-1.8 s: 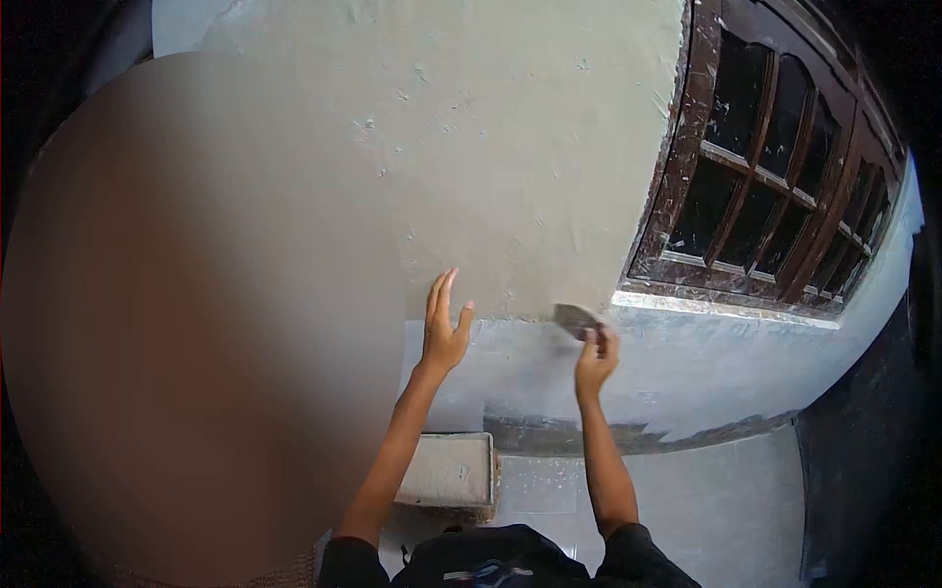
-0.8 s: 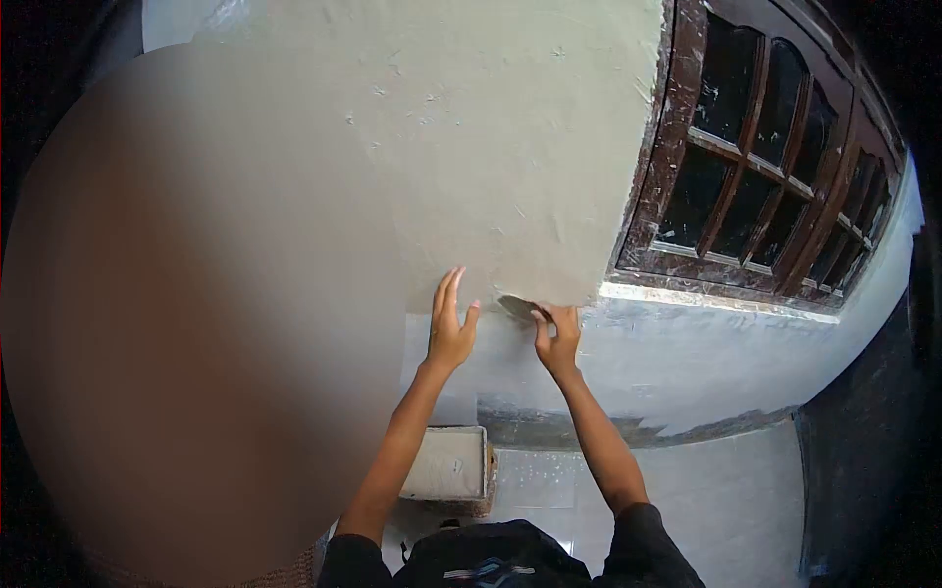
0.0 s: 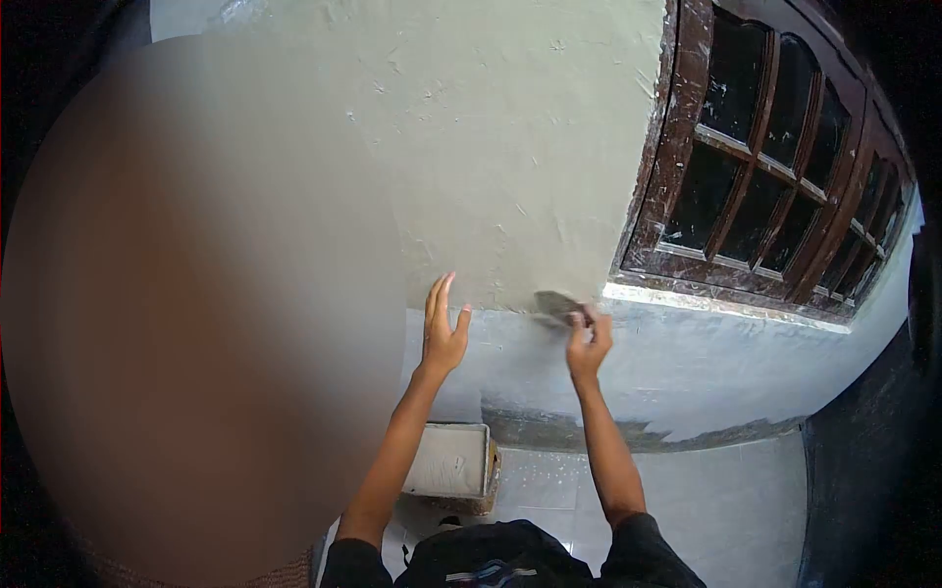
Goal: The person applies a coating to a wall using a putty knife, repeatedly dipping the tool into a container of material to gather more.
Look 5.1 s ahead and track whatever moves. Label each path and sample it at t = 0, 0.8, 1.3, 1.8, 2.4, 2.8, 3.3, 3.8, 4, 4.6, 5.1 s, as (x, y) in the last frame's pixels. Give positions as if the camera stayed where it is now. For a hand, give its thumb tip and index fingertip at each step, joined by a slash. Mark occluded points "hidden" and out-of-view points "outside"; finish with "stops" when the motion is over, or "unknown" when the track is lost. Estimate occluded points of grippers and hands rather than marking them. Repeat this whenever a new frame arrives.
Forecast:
red putty scraper: (562, 307) (557, 302) (539, 303) (570, 291) (635, 280) (564, 250) (569, 240) (587, 245) (617, 255) (523, 281) (577, 273)
left hand: (467, 307)/(451, 273) (469, 316)/(453, 281) (470, 313)/(454, 280) (443, 313)/(428, 278) unknown
right hand: (579, 314)/(584, 306) (579, 308)/(584, 299) (561, 306)/(566, 298) (582, 296)/(589, 287) (628, 288)/(637, 284) (580, 256)/(590, 250) (587, 243)/(598, 234) (595, 249)/(604, 241) (623, 264)/(632, 258) (552, 283)/(557, 273) (592, 281)/(599, 273)

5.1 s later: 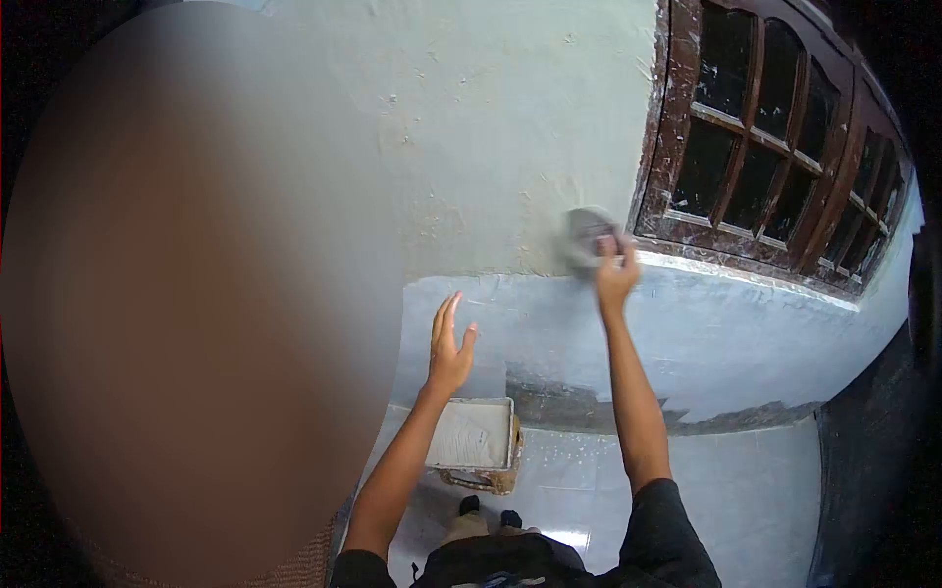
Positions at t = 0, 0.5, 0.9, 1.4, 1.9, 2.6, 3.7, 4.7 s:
red putty scraper: (593, 235) (601, 242) (627, 262) (489, 389) (480, 447) (476, 458) (496, 452) (510, 280)
left hand: (471, 327)/(457, 295) (467, 331)/(453, 301) (455, 350)/(446, 323) (415, 403)/(412, 386) (426, 466)/(422, 455) unknown
right hand: (606, 241)/(613, 235) (614, 247)/(617, 240) (627, 272)/(632, 269) (498, 388)/(502, 384) (487, 445)/(486, 443) (485, 458)/(476, 451) (500, 441)/(496, 439) (513, 303)/(516, 291)

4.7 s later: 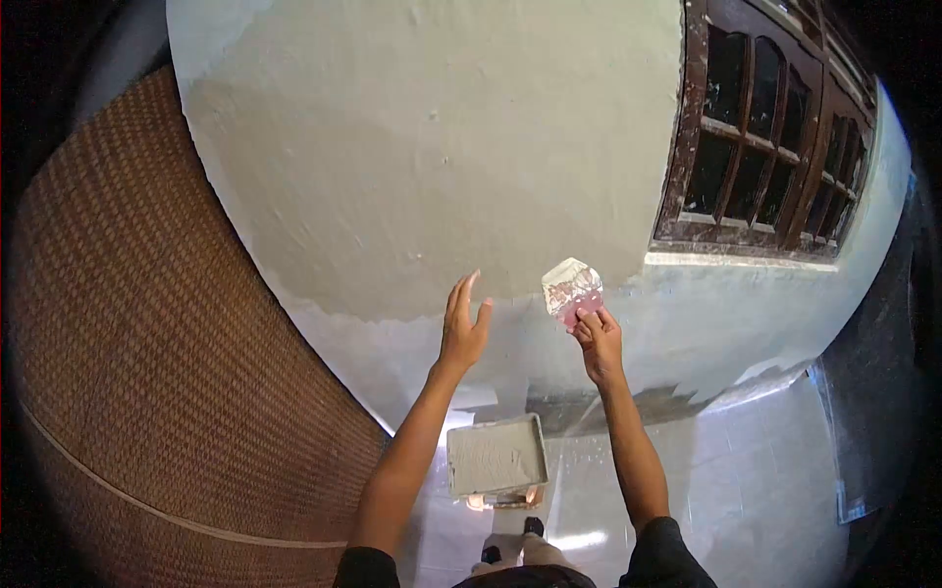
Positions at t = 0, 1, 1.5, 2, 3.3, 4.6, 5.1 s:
red putty scraper: (573, 293) (540, 155) (530, 163) (537, 185) (612, 133) (570, 170) (571, 168)
left hand: (485, 303)/(474, 274) (488, 166)/(466, 122) unknown
right hand: (580, 314)/(579, 303) (537, 188)/(540, 158) (535, 193)/(534, 163) (543, 218)/(539, 188) (628, 135)/(635, 129) (595, 167)/(603, 154) (593, 168)/(600, 155)

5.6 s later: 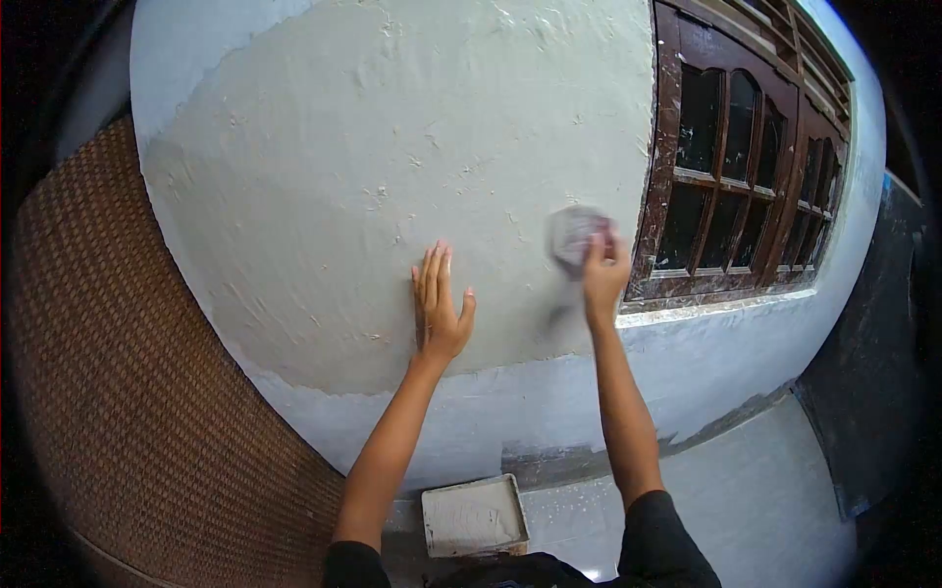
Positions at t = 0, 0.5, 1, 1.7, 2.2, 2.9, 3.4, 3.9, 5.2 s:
red putty scraper: (581, 238) (610, 238) (626, 234) (526, 220) (580, 212) (663, 222) (657, 232) (661, 240) (537, 310)
right hand: (591, 239)/(595, 231) (608, 241)/(613, 235) (618, 238)/(621, 235) (553, 216)/(559, 201) (609, 208)/(617, 197) (664, 227)/(667, 224) (655, 236)/(661, 231) (661, 244)/(665, 240) (562, 303)/(564, 289)

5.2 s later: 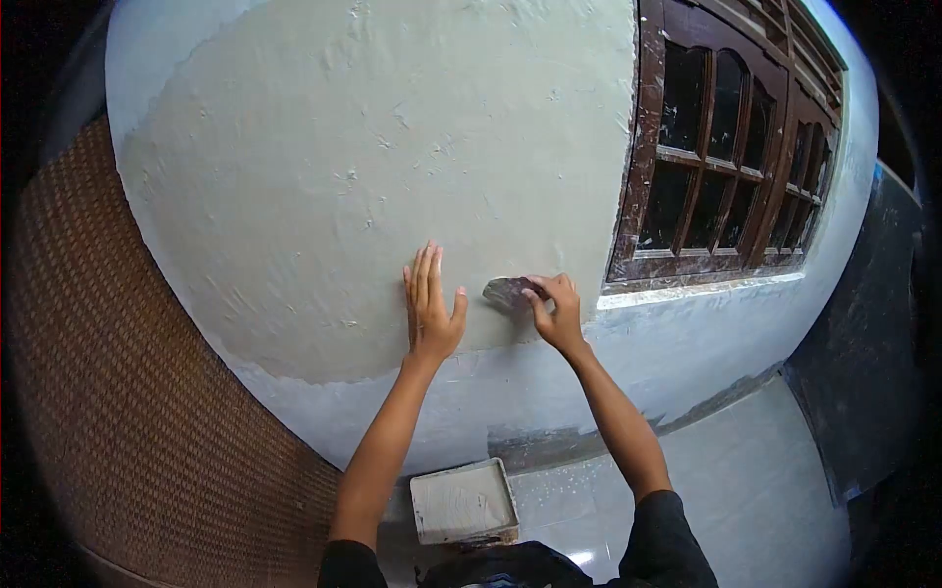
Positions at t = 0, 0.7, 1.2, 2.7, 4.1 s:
red putty scraper: (512, 293) (594, 262) (553, 288) (523, 331) (642, 306)
right hand: (538, 285)/(541, 271) (602, 264)/(608, 256) (571, 289)/(577, 280) (548, 328)/(548, 318) (642, 312)/(648, 307)

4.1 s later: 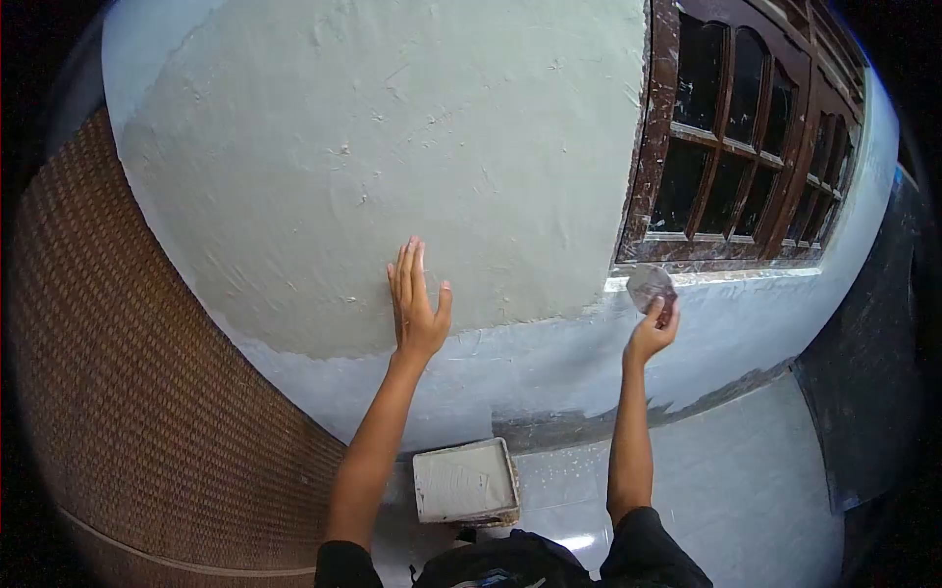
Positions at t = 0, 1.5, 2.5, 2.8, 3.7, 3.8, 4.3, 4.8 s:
red putty scraper: (651, 291) (577, 297) (488, 320) (504, 293) (529, 298) (501, 303) (602, 280) (572, 289)
right hand: (651, 298)/(657, 293) (593, 299)/(599, 290) (503, 320)/(503, 308) (520, 292)/(523, 279) (541, 297)/(549, 290) (522, 302)/(529, 293) (599, 287)/(607, 281) (587, 300)/(594, 293)

